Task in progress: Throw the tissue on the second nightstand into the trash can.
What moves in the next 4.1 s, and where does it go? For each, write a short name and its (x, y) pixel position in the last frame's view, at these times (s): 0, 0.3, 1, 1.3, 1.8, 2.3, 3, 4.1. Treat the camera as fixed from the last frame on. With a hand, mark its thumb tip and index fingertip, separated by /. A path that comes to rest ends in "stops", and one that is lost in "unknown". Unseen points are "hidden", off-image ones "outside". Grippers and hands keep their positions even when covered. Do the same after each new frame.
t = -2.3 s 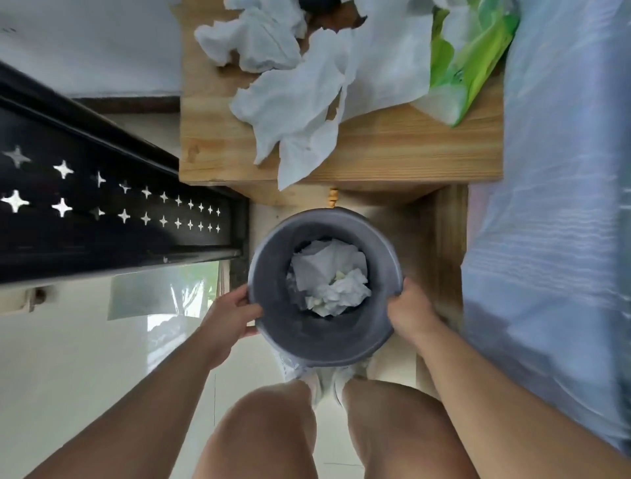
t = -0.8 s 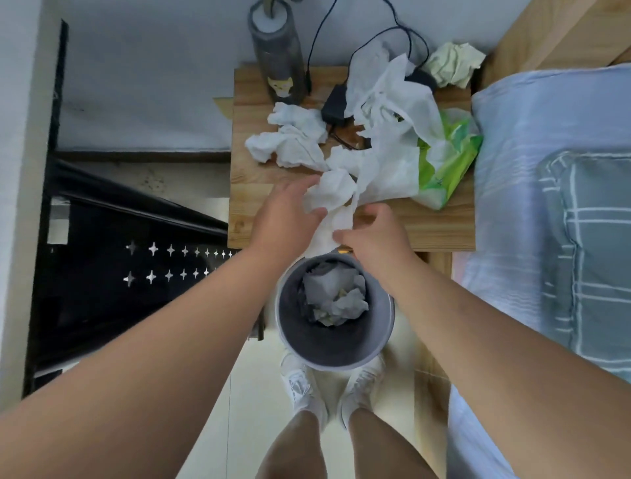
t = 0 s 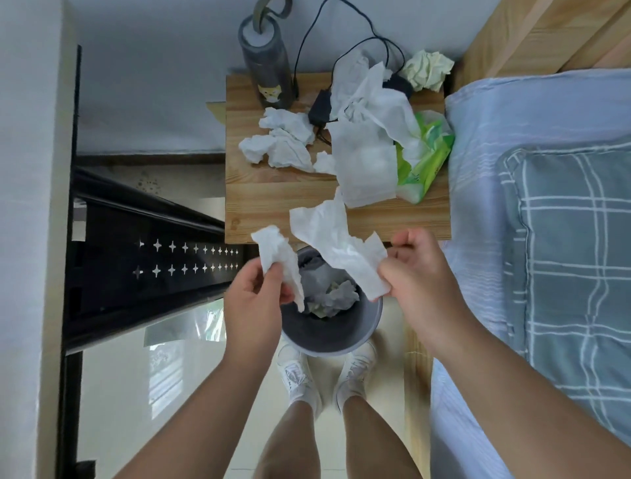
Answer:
torn white tissue: (279, 259) (288, 307) (317, 300) (317, 300) hidden hidden hidden hidden
long white tissue: (340, 242) (357, 286) (343, 289) (343, 289) hidden hidden hidden hidden
crumpled white tissue: (281, 150) (281, 150) (281, 150) (281, 150) (281, 150) (289, 159) (273, 174) (292, 304)
flat white tissue sheet: (363, 163) (363, 163) (363, 163) (363, 163) (363, 163) (353, 172) (357, 162) (338, 296)
left hand: (275, 265)/(286, 275) (285, 314)/(295, 315) (300, 317)/(294, 305) (299, 309)/(295, 297) (296, 182)/(286, 162) (295, 159)/(283, 144) (261, 170)/(261, 161) (288, 305)/(287, 299)
right hand: (384, 274)/(384, 249) (381, 315)/(368, 307) (364, 317)/(356, 310) (377, 303)/(365, 299) (380, 158)/(385, 136) (372, 168)/(366, 148) (398, 143)/(392, 133) (358, 298)/(354, 296)

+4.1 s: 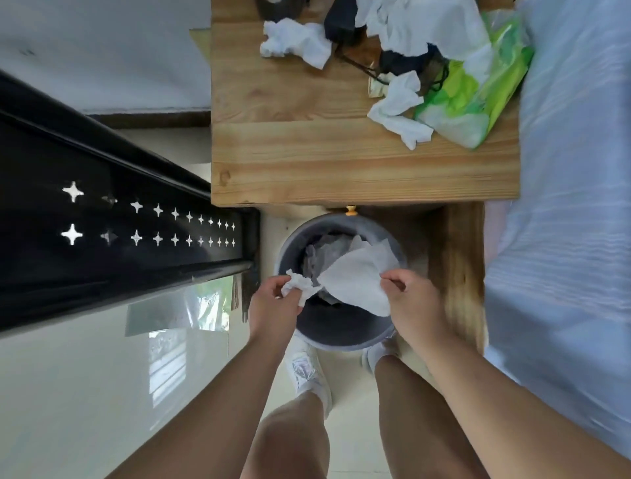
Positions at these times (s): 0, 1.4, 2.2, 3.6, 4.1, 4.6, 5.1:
small crumpled white tissue: (297, 41) (297, 41) (318, 53) (320, 275) hidden hidden hidden
large white tissue: (454, 30) (454, 30) (429, 14) (355, 268) stops
large crumpled white tissue: (389, 20) (389, 20) (389, 20) (389, 20) (389, 20) (389, 20) (393, 32)
left hand: (296, 288)/(295, 280) (321, 22)/(311, 9) (312, 55)/(319, 44) (318, 290)/(316, 279) (374, 159)/(384, 155) outside (399, 5)/(393, 20)
right hand: (385, 280)/(379, 277) outside outside/(479, 3) (371, 281)/(372, 267) (435, 158)/(425, 152) outside outside

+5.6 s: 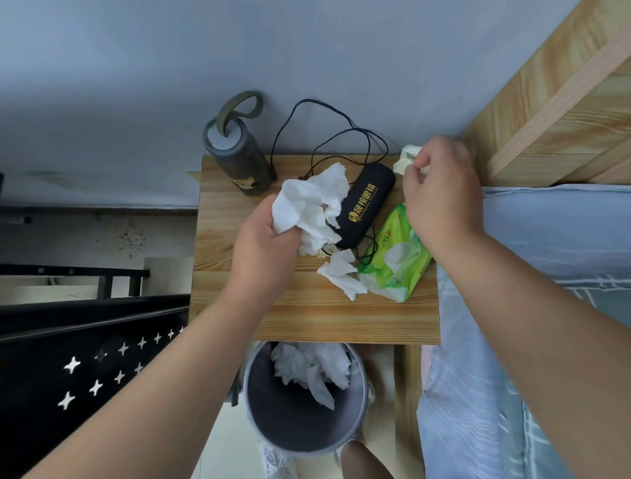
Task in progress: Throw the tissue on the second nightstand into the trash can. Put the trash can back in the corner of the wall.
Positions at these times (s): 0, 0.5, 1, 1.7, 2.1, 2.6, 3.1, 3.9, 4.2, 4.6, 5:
gray plastic trash can: (306, 393) (306, 393) (306, 393) (306, 393) (306, 393) (306, 393) (306, 393) (306, 393) (306, 393) (306, 382) (305, 418)
large crumpled white tissue: (312, 207) (272, 308) (284, 376) (295, 360) stops
pale yellow tissue ball: (411, 161) (388, 304) (343, 385) (334, 370) stops
small twisted white tissue: (342, 274) (342, 274) (342, 274) (342, 274) (342, 274) (339, 269) (357, 340) (316, 383) (315, 373) hidden hidden
small pale yellow tissue scrap: (324, 250) (324, 250) (324, 250) (324, 250) (324, 250) (325, 253) (298, 322) (291, 416) (296, 418) hidden hidden
left hand: (289, 226)/(308, 207) (251, 354)/(270, 340) (270, 402)/(282, 403) (283, 363)/(290, 360) (316, 264)/(313, 247) (328, 254)/(325, 243) (289, 321)/(289, 319) (286, 411)/(282, 400) (255, 390)/(255, 383) (254, 384)/(251, 363) (239, 417)/(238, 394)
right hand: (418, 168)/(422, 165) (390, 328)/(388, 304) (340, 402)/(335, 394) (347, 362)/(344, 364) (342, 302)/(346, 282) (344, 296)/(336, 278) (353, 358)/(357, 366) (330, 381)/(336, 399) (354, 371)/(354, 369) (353, 384)/(356, 380) (371, 431)/(367, 432)

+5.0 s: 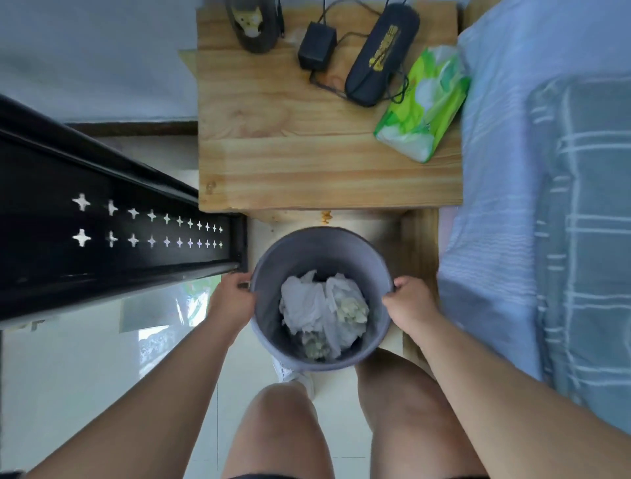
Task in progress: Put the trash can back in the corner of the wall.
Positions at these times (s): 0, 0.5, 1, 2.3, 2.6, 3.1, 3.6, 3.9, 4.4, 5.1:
gray plastic trash can: (322, 298) (323, 368) hidden hidden hidden hidden hidden hidden hidden hidden
left hand: (258, 296)/(255, 280) (166, 409)/(185, 347) unknown
right hand: (388, 303)/(385, 302) (479, 384)/(475, 390) unknown

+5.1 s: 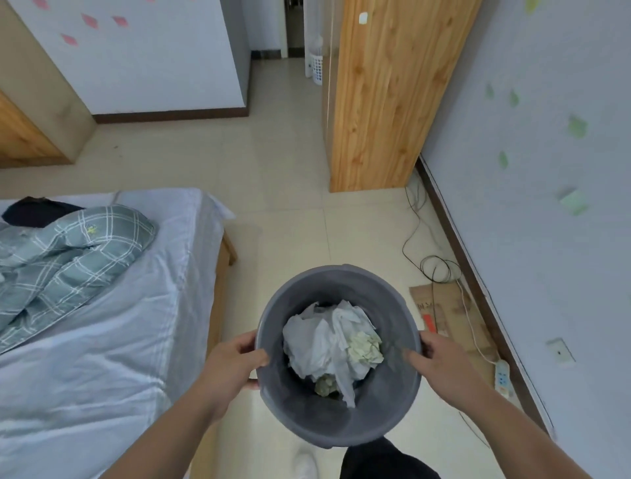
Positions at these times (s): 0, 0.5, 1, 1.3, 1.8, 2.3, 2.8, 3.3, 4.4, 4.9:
gray plastic trash can: (338, 356) (338, 185) (280, 117) (257, 79) (222, 35) (194, 20) (181, 15) (175, 38) (192, 97) (181, 72)
left hand: (267, 362)/(282, 342) (291, 196)/(296, 186) (245, 130)/(250, 119) (224, 89)/(229, 80) (196, 39)/(199, 37) (169, 25)/(173, 20) (160, 19)/(163, 14) (158, 44)/(160, 38) (179, 105)/(181, 101) (168, 76)/(169, 75)
right hand: (405, 354)/(407, 362) (380, 180)/(378, 179) (314, 114)/(312, 112) (287, 77)/(286, 79) (248, 34)/(249, 34) (218, 22)/(218, 20) (203, 18)/(203, 17) (195, 39)/(196, 39) (207, 96)/(206, 96) (197, 71)/(199, 73)

